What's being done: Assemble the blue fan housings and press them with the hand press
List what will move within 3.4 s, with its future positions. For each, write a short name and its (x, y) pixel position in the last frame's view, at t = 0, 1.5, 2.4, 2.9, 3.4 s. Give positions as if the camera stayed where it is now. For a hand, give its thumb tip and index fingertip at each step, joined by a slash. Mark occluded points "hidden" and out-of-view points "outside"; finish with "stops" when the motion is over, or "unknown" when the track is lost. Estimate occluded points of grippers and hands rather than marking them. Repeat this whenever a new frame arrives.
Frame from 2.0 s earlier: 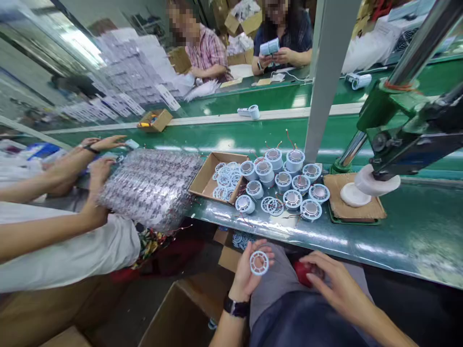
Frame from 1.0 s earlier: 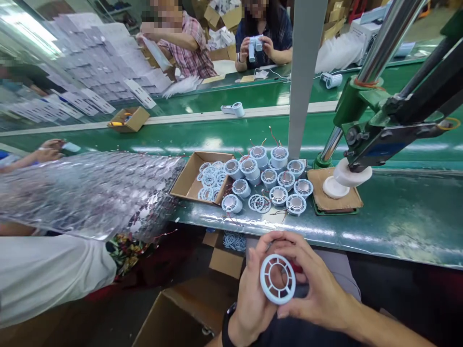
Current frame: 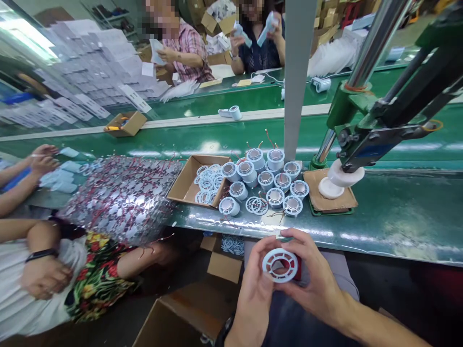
light blue spoked fan grille ring: (280, 265) (288, 251) (321, 218) hidden hidden
left hand: (265, 264)/(273, 242) (285, 241)/(288, 236) (300, 215)/(300, 202) (303, 222)/(299, 206) (254, 241)/(259, 231)
right hand: (275, 280)/(279, 250) (285, 258)/(279, 236) (304, 222)/(304, 206) unknown

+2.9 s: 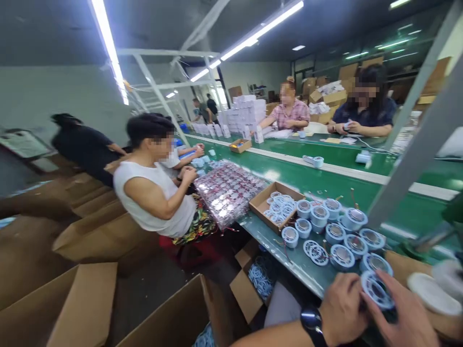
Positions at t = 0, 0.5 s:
left hand: (371, 311)/(368, 286) (303, 288)/(312, 281)

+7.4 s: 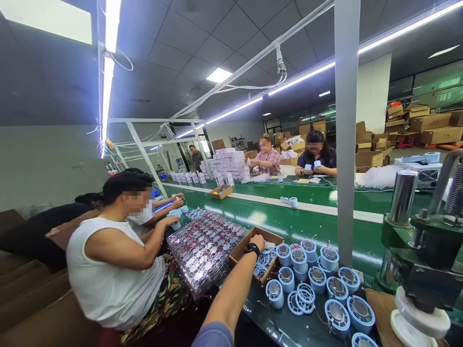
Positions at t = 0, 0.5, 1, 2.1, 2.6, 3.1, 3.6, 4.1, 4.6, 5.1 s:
stack of light blue fan grille rings: hidden (258, 239) outside outside outside outside outside outside outside outside
left hand: (266, 245)/(262, 241) (262, 237)/(259, 233) outside/(292, 341) outside unknown

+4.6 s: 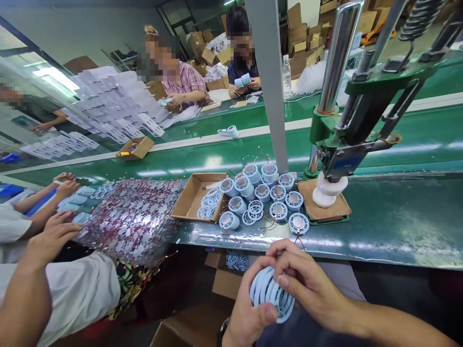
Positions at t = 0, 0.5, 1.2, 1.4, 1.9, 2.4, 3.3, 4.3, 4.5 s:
stack of light blue fan grille rings: (272, 294) (271, 287) (274, 282) (273, 281) (273, 282) (273, 280) (238, 281) (260, 282) (261, 281)
left hand: (270, 315)/(273, 263) (256, 284)/(271, 257) (254, 273)/(272, 253) (253, 270)/(273, 246) (251, 276)/(271, 251) (261, 285)/(267, 256) (228, 278)/(233, 262) (243, 282)/(256, 258) (243, 282)/(257, 260)
right hand: (277, 277)/(278, 288) (290, 266)/(267, 259) (277, 316)/(270, 261) (276, 316)/(269, 262) (277, 315)/(270, 263) (281, 302)/(278, 261) (257, 226)/(256, 203) (267, 311)/(257, 258) (268, 311)/(257, 258)

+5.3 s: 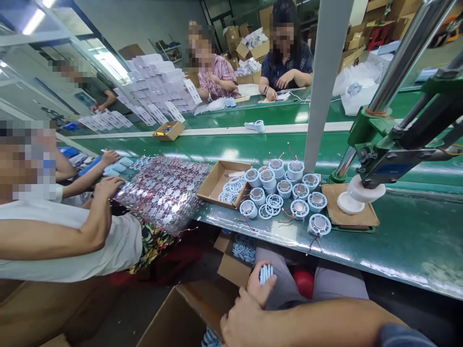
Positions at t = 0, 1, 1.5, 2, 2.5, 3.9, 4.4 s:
stack of light blue fan grille rings: hidden (238, 262) (223, 298) (246, 326) (260, 269) (267, 269) (267, 269)
right hand: (213, 346)/(220, 321) outside/(185, 341) (255, 309)/(242, 282) outside/(239, 296) (264, 299)/(264, 248) (280, 239)/(272, 256) (281, 242)/(272, 255)

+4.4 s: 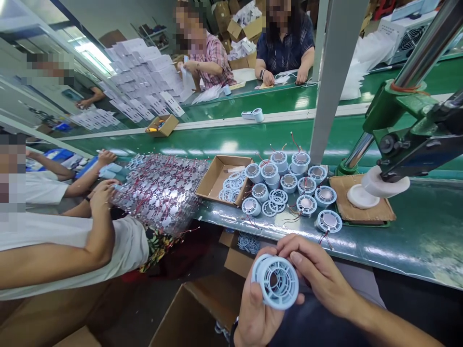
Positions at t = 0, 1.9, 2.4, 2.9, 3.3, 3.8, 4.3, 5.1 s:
stack of light blue fan grille rings: (276, 281) hidden (265, 278) (271, 285) (273, 281) (270, 277) (273, 279) (287, 275)

